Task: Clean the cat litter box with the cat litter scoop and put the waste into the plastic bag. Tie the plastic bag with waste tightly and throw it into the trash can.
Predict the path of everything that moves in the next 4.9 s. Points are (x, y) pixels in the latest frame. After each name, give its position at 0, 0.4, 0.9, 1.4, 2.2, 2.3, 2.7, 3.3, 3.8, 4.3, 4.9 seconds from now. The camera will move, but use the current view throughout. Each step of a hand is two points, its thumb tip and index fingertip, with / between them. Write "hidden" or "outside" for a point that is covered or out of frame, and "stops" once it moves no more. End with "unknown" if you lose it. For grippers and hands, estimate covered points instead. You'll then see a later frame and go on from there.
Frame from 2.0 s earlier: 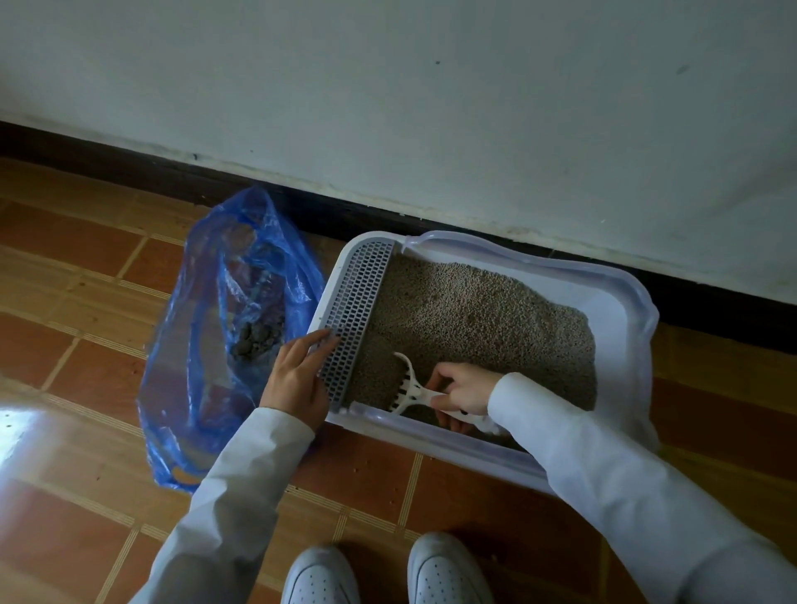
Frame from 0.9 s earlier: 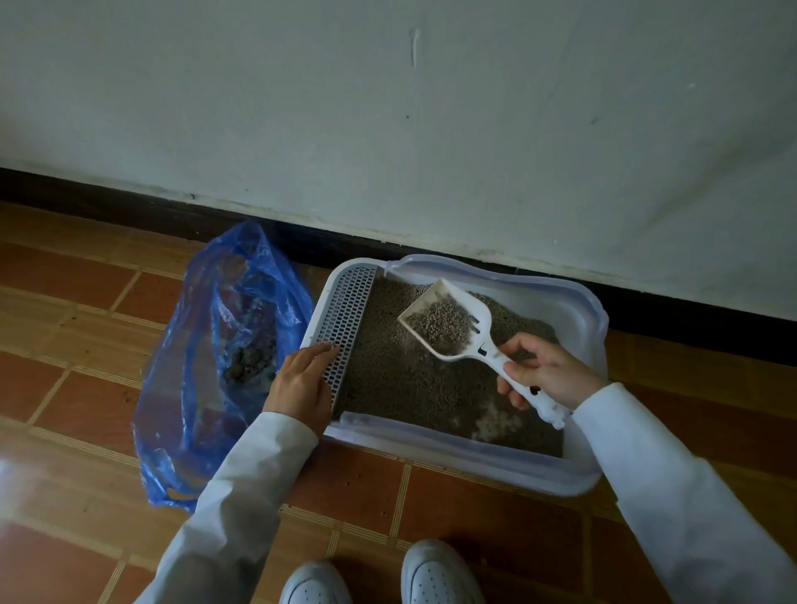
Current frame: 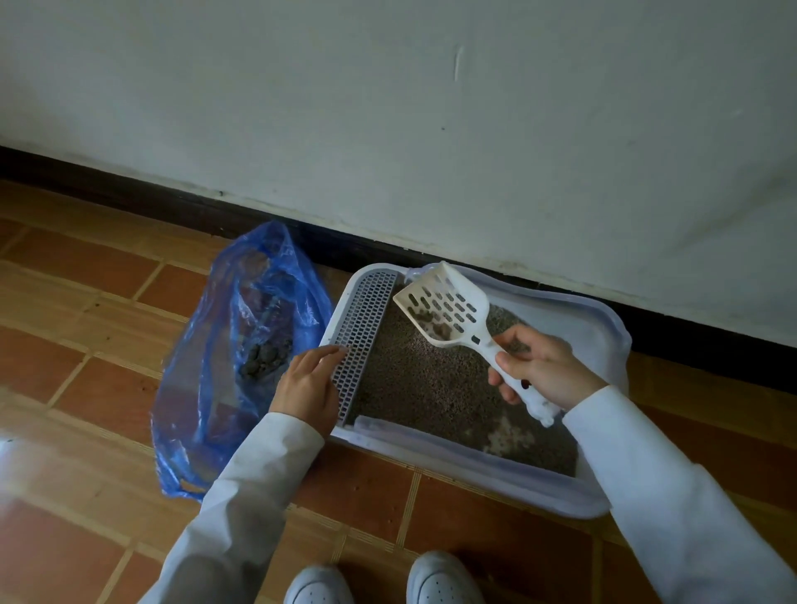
white slotted litter scoop: (460, 320) (325, 308) (232, 330) (236, 334) (455, 330) (492, 343) (547, 375) (532, 354) (532, 354) hidden hidden
blue plastic bag: (240, 357) (240, 357) (240, 357) (240, 357) (240, 357) (240, 357) (240, 357) (240, 357) (240, 357) (241, 369) (210, 365)
left hand: (328, 375)/(344, 356) (258, 395)/(272, 372) (216, 428)/(216, 398) (221, 422)/(228, 394) (329, 372)/(336, 340) (343, 371)/(352, 337) (368, 375)/(381, 347) (326, 374)/(336, 348) (216, 438)/(223, 414) (228, 511)/(220, 473) (110, 427)/(125, 417)
right hand: (496, 357)/(487, 353) (359, 329)/(358, 326) (295, 343)/(277, 324) (305, 341)/(281, 314) (483, 363)/(473, 359) (515, 380)/(504, 378) (544, 411)/(543, 404) (451, 343)/(441, 338) (290, 279)/(286, 270) (273, 276)/(273, 249) (222, 281)/(232, 275)

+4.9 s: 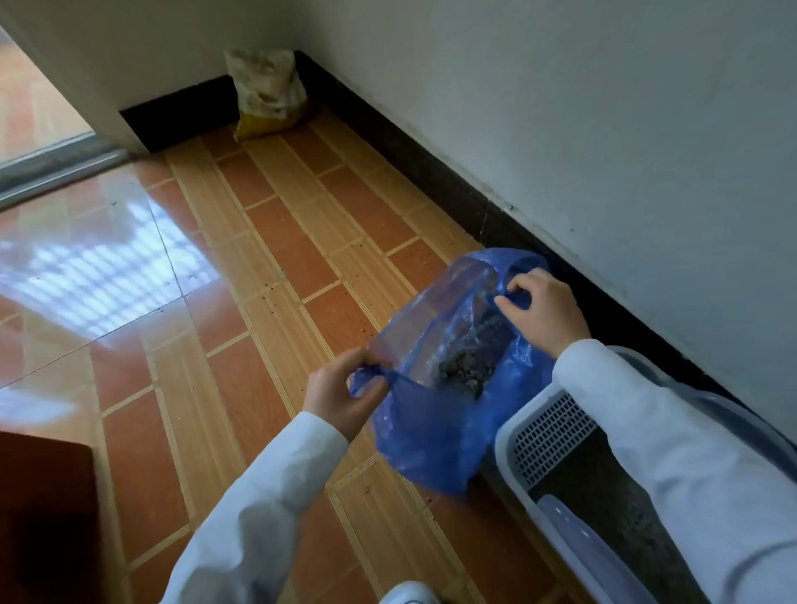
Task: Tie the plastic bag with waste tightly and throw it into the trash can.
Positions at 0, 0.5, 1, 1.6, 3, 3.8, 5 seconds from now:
blue plastic bag: (458, 367) (456, 306) (389, 184) (404, 272) (402, 299) (389, 299) (403, 334)
left hand: (385, 378)/(390, 372) (359, 158)/(367, 152) (332, 35)/(349, 43) (345, 113)/(358, 115) (381, 178)/(403, 151) (368, 187)/(386, 198) (273, 317)/(285, 311)
right hand: (499, 299)/(508, 297) (531, 133)/(533, 150) (514, 1)/(496, 18) (458, 129)/(444, 75) (422, 158)/(417, 165) (375, 183)/(398, 190) (532, 296)/(529, 298)

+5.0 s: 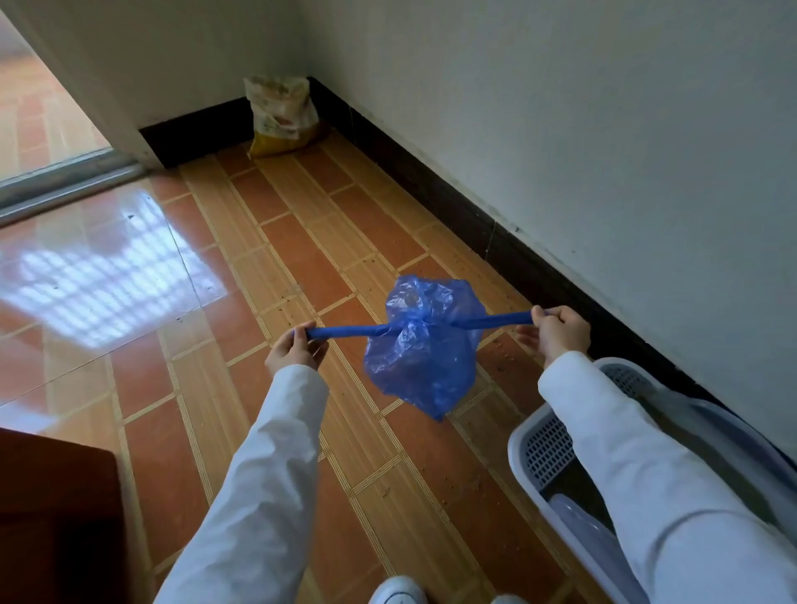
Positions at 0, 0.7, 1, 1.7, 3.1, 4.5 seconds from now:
blue plastic bag: (423, 346) (445, 344) (433, 356) (415, 344) (390, 213) hidden
left hand: (303, 331)/(315, 325) (424, 274)/(410, 247) (415, 274)/(416, 273) (400, 274)/(394, 279) (364, 206)/(359, 191) unknown
right hand: (538, 312)/(536, 315) (431, 251)/(429, 251) (416, 284)/(412, 262) (422, 287)/(422, 280) (444, 204)/(434, 192) unknown

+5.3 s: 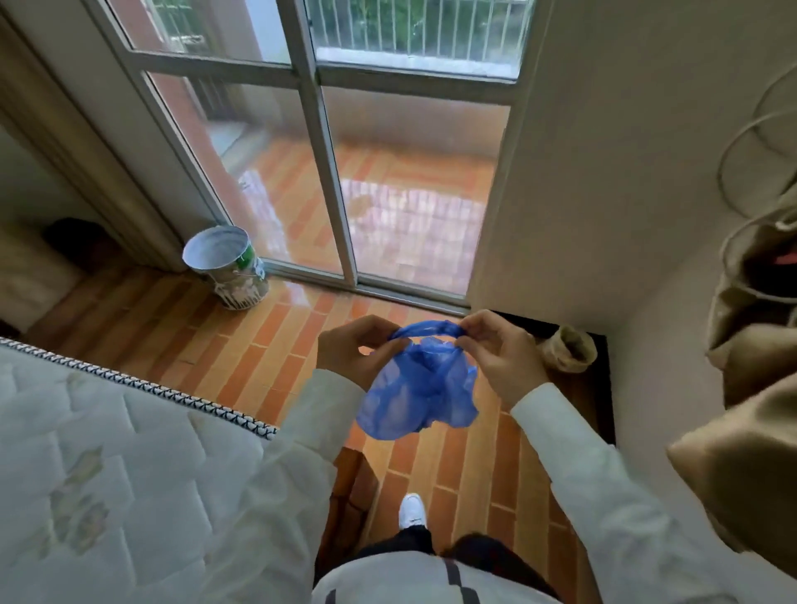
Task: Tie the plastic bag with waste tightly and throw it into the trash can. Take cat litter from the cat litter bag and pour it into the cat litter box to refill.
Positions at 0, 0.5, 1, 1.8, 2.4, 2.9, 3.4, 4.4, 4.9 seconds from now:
blue plastic bag: (418, 384) (353, 295) (295, 253) (193, 220) (214, 239) (208, 244) (208, 244) (208, 244) hidden
left hand: (405, 343)/(401, 339) (323, 204)/(321, 198) (248, 156)/(244, 147) (118, 119)/(115, 121) (136, 151)/(138, 154) (113, 130)/(108, 130) (106, 122)/(102, 113) (222, 138)/(239, 136) (301, 160)/(321, 161)
right hand: (460, 343)/(455, 333) (366, 203)/(363, 195) (282, 148)/(278, 144) (153, 118)/(150, 119) (162, 147)/(160, 149) (151, 128)/(152, 125) (152, 108)/(155, 101) (236, 156)/(263, 163) (324, 215)/(345, 212)

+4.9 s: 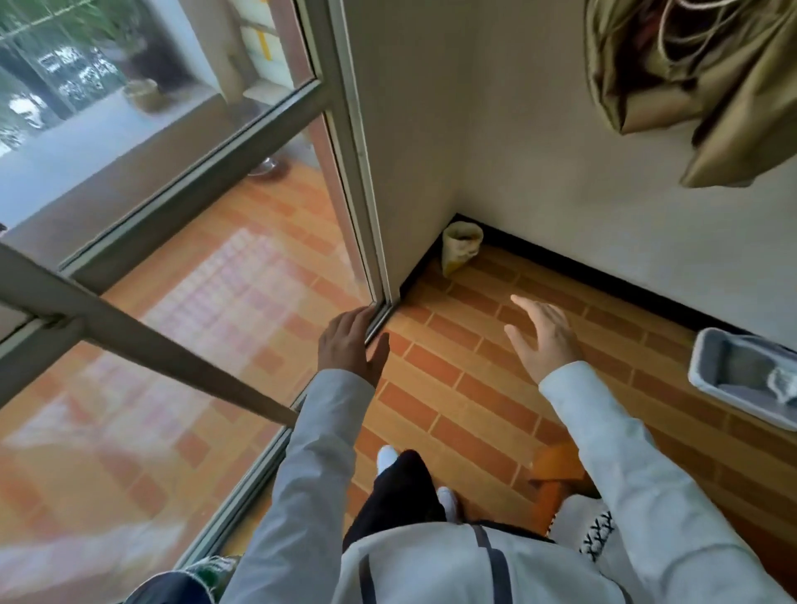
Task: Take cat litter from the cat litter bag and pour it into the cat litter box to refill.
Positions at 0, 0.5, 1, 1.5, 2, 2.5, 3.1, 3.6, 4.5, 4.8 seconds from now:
cream and yellow cat litter bag: (460, 247) (460, 247) (460, 247) (460, 247) (460, 247) (460, 243) (472, 216) (495, 170) (645, 231) (749, 262)
paper cup: hidden hidden hidden (463, 228) (463, 228) (463, 228) (468, 209) (489, 156) (644, 204) (758, 236)
left hand: (384, 335)/(375, 312) (433, 197)/(425, 194) (448, 139)/(444, 132) (452, 167)/(448, 166) (449, 227)/(444, 234) (447, 237)/(445, 242) (455, 202)/(451, 209) (470, 143)/(467, 151) (647, 170)/(636, 180) (758, 199)/(738, 207)
right hand: (511, 327)/(513, 300) (525, 203)/(528, 186) (524, 140)/(526, 131) (507, 157)/(508, 155) (479, 219)/(481, 216) (478, 230)/(478, 229) (494, 201)/(496, 200) (525, 150)/(529, 149) (699, 230)/(701, 238) outside

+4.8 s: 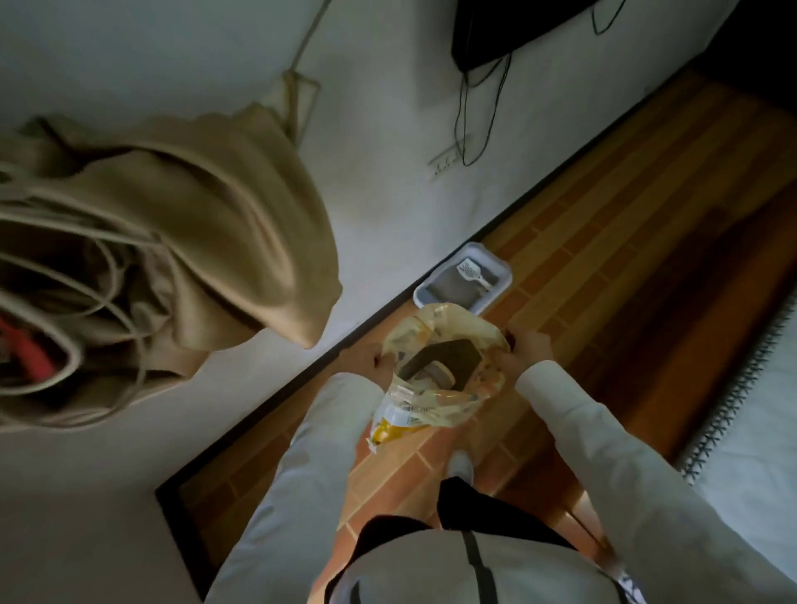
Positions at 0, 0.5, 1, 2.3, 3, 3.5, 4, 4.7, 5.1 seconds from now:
cream and yellow cat litter bag: (441, 369) (482, 248) (472, 200) (418, 286) (413, 323) (424, 321) (422, 322) (426, 320) (431, 318)
paper cup: (432, 377) (479, 250) (469, 200) (424, 289) (417, 329) (418, 336) (416, 332) (427, 327) (435, 307)
left hand: (390, 354)/(387, 369) (444, 235)/(442, 249) (441, 190)/(439, 207) (410, 302)/(416, 305) (413, 336)/(420, 342) (427, 334)/(430, 343) (425, 334)/(426, 342) (430, 329)/(433, 337) (434, 325)/(435, 333)
right hand: (493, 349)/(499, 348) (524, 224)/(523, 223) (497, 177)/(504, 175) (420, 264)/(421, 261) (410, 308)/(404, 301) (425, 344)/(405, 331) (420, 335)/(405, 323) (429, 326)/(419, 326) (441, 305)/(424, 303)

